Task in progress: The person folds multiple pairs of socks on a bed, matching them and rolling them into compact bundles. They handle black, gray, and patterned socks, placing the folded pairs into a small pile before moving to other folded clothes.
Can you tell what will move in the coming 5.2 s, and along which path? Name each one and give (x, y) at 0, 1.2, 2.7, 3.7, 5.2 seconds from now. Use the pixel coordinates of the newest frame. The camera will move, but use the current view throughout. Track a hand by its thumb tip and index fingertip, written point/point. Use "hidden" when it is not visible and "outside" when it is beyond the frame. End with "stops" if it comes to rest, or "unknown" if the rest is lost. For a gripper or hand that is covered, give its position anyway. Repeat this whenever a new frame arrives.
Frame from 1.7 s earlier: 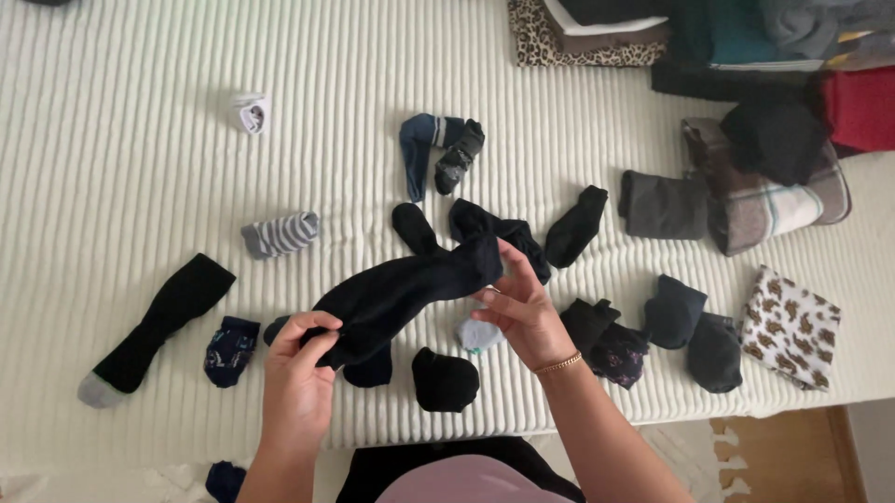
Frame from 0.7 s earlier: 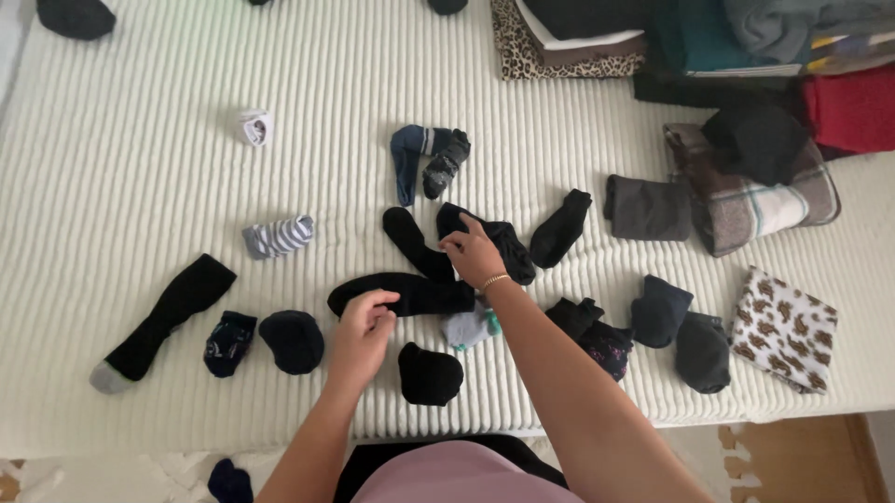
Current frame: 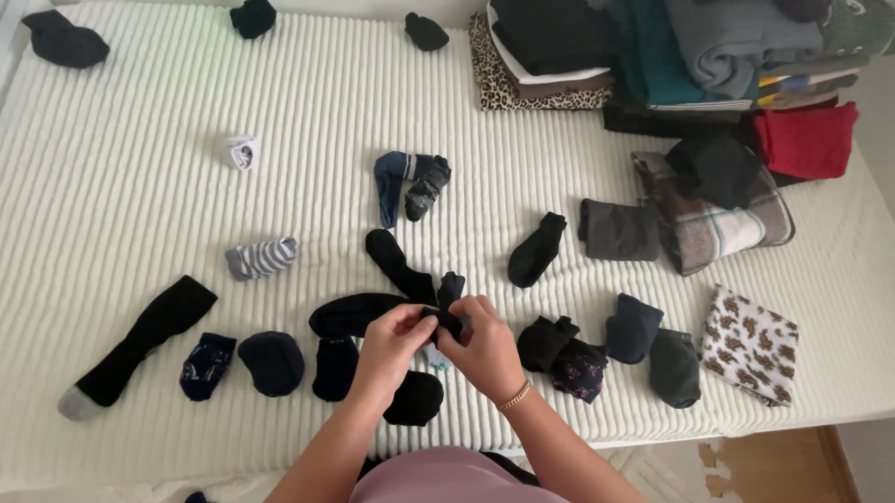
dark navy sock: (358, 312) (358, 312) (358, 312) (390, 331) (427, 380)
dark navy sock: (447, 307) (427, 332) (450, 283) stops
left hand: (439, 319)/(436, 312) (416, 350)/(416, 305) (349, 271)/(344, 281) (418, 331)/(416, 340) (429, 403)/(445, 369)
right hand: (439, 336)/(453, 319) (445, 346)/(446, 321) (583, 238)/(567, 252) (424, 329)/(436, 323) (424, 321)/(415, 307)

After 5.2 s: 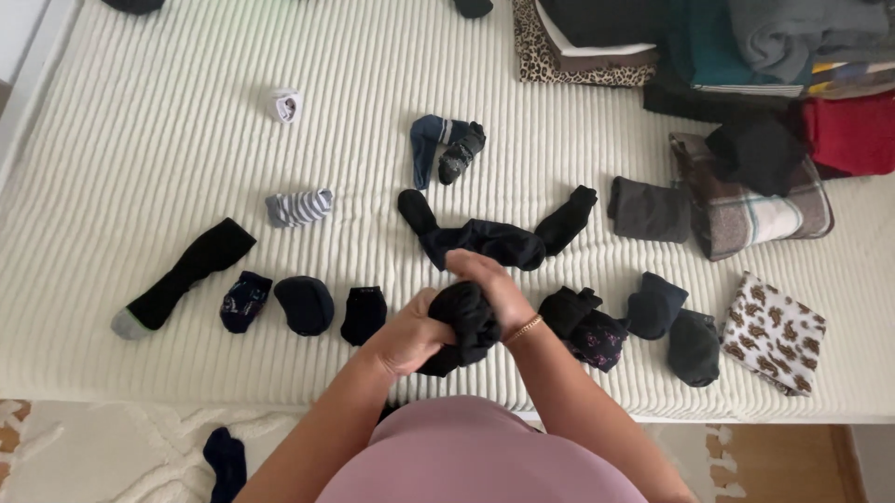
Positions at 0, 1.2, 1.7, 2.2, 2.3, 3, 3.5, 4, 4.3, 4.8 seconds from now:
dark navy sock: (464, 316) (470, 254) (469, 241) (467, 228) (447, 240) (482, 291) (471, 331) (426, 332) (427, 333) (404, 292)
dark navy sock: (489, 242) (489, 242) (489, 242) (513, 255) (487, 217) (482, 290) (473, 330) (429, 331) (429, 332) (405, 292)
left hand: (458, 348)/(477, 316) (427, 231)/(424, 235) (378, 213)/(406, 217) (397, 226)/(427, 228) (408, 222)/(450, 224) (448, 244)/(490, 266) (449, 308)/(462, 290) (422, 285)/(431, 299) (406, 291)/(419, 297) (413, 311)/(392, 276)
right hand: (452, 279)/(445, 266) (523, 251)/(529, 252) (572, 240)/(565, 228) (536, 225)/(543, 216) (486, 242)/(497, 222) (500, 280)/(507, 282) (471, 301)/(450, 309) (456, 288)/(442, 292) (449, 275)/(442, 287) (465, 278)/(467, 274)

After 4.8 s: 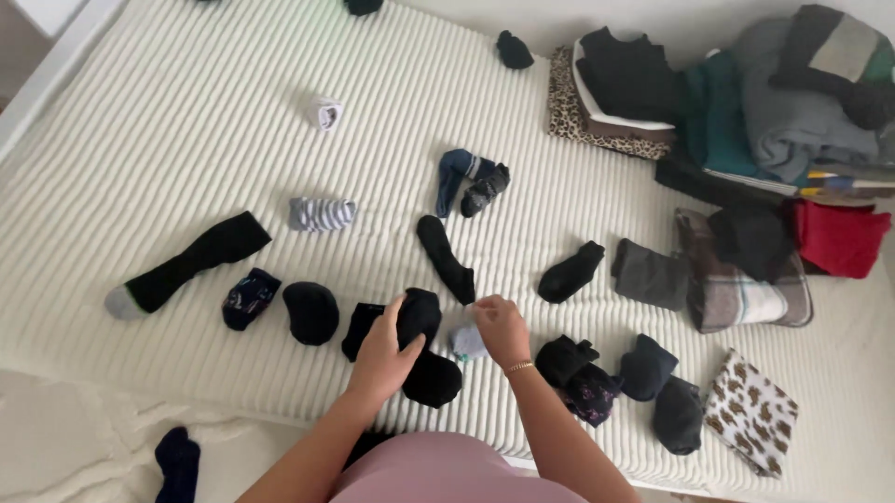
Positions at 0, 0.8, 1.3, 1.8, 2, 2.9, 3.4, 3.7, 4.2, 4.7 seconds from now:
dark navy sock: (418, 317) (447, 315) stops
dark navy sock: (418, 317) (447, 315) stops
black ankle sock: (445, 258) (465, 301) (463, 309) (464, 309) (468, 314) (453, 319) (514, 365) (472, 319) (455, 293) (469, 273)
left hand: (421, 338)/(404, 299) (461, 310)/(461, 316) (460, 312)/(452, 316) (461, 321)/(455, 324) (453, 316)/(450, 316) (423, 309)/(425, 294) (466, 339)/(476, 325) (480, 279)/(452, 292) (437, 297)/(402, 335) (431, 285)/(419, 267)
right hand: (469, 311)/(471, 308) (453, 319)/(470, 312) (458, 327)/(465, 328) (458, 321)/(464, 333) (470, 315)/(470, 328) (476, 338)/(477, 314) (455, 284)/(442, 298) (485, 290)/(466, 288) (519, 273)/(511, 279) (523, 299)/(524, 298)

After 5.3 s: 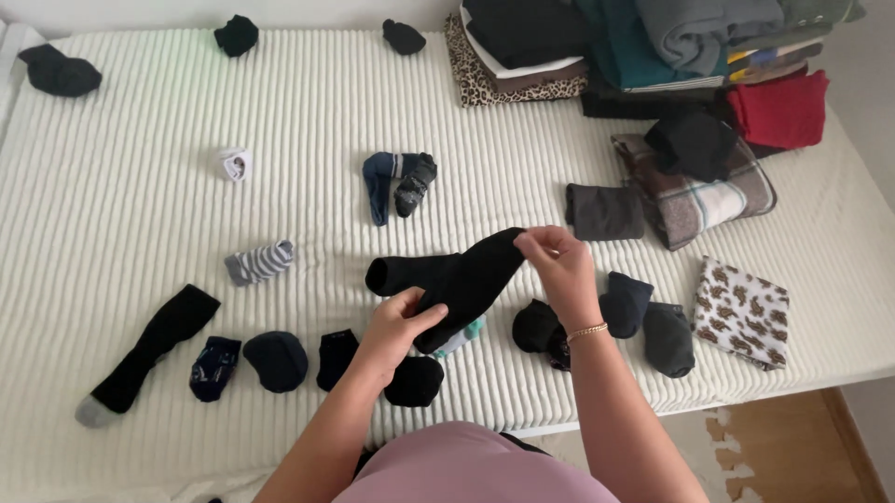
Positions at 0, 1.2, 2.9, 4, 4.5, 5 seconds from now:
black ankle sock: (406, 274) (406, 274) (406, 274) (418, 274) (435, 321) (446, 322)
black ankle sock: (468, 284) (450, 317) (452, 366) (416, 272) (435, 321) (445, 322)
left hand: (446, 306)/(443, 307) (427, 349)/(430, 306) (390, 354)/(370, 345) (405, 291)/(389, 286) (435, 293)/(443, 298) (413, 294)/(426, 308)
right hand: (515, 243)/(518, 245) (461, 322)/(469, 305) (375, 346)/(401, 371) (447, 274)/(454, 268) (451, 295)/(442, 291) (463, 326)/(455, 281)

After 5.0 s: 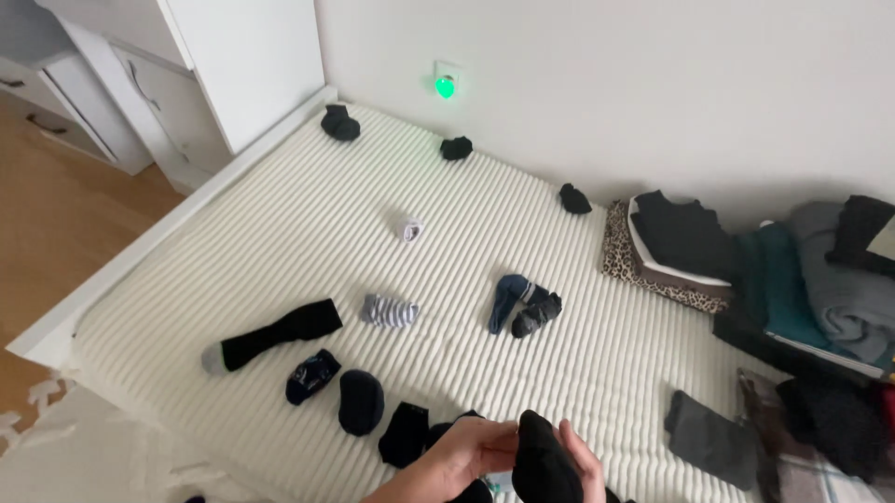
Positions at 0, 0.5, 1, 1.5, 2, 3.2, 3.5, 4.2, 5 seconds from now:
dark navy sock: (454, 428) (454, 428) (454, 428) (454, 428) (470, 435) (459, 395) (454, 390) (454, 391) (452, 381)
dark navy sock: (454, 428) (454, 428) (454, 428) (454, 428) (470, 435) (459, 395) (454, 390) (454, 391) (452, 381)
black ankle sock: (543, 461) (500, 419) (504, 429) (538, 412) stops
black ankle sock: (543, 461) (500, 419) (504, 429) (538, 412) stops
round black sock bundle: (474, 493) (474, 493) (474, 493) (474, 493) (474, 493) (476, 439) (470, 434) stops
gray and teal sock bundle: (499, 483) (499, 483) (499, 483) (499, 483) (513, 463) (495, 475) stops
black sock bundle: outside outside outside outside outside (582, 480) (535, 459) stops
dark floral sock bundle: outside outside outside outside outside outside (581, 475) (559, 489) (559, 489)
navy sock bundle: outside outside outside outside outside outside outside outside (614, 473)
left hand: (520, 417)/(525, 436) (477, 405)/(490, 403) (493, 417)/(483, 395) (452, 405)/(454, 392) (450, 448)/(453, 431) (460, 467)/(459, 423) (453, 469)/(446, 424) (461, 468)/(450, 422) (314, 378)/(283, 356)
right hand: (561, 476)/(565, 427) (515, 401)/(499, 402) (505, 424)/(505, 410) (559, 406)/(555, 413) (524, 472)/(548, 460) (559, 499)/(592, 475) (547, 475)/(561, 448) outside (619, 497)/(622, 501)

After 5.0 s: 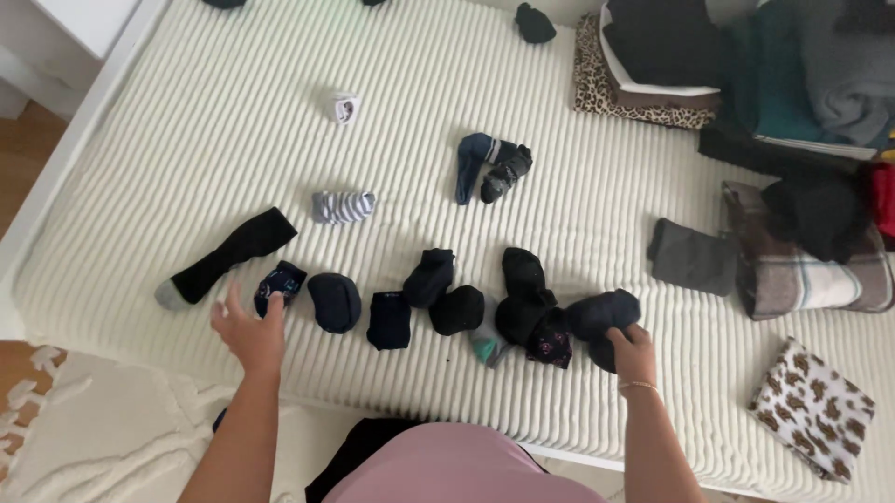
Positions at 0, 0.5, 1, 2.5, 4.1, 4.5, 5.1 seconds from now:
navy patterned sock bundle: (280, 288) (373, 260) (368, 258) (368, 258) hidden hidden hidden
navy sock bundle: (334, 302) (390, 291) (373, 292) hidden hidden hidden hidden
dark floral sock bundle: (551, 340) (551, 340) (508, 392) (438, 208) stops
navy sock bundle: (603, 313) (459, 282) (464, 293) hidden hidden hidden hidden
dark gray sock bundle: (606, 351) (474, 316) (486, 312) hidden hidden hidden hidden
small black sock bundle: (534, 24) (534, 24) (534, 24) (534, 24) outside (215, 2) (382, 77)
black sock bundle: outside outside outside outside outside outside (366, 69)
charcoal sock bundle: outside outside outside outside outside outside (350, 61)
left hand: (283, 297)/(243, 283) (387, 270)/(377, 252) (371, 374)/(372, 398) (300, 267)/(293, 252) (313, 166)/(310, 164) (303, 152)/(298, 146) (323, 162)/(287, 132)
right hand: (608, 332)/(612, 334) (468, 300)/(477, 279) (512, 359)/(530, 375) (461, 267)/(476, 244) outside (208, 15)/outside (371, 86)/(364, 64)

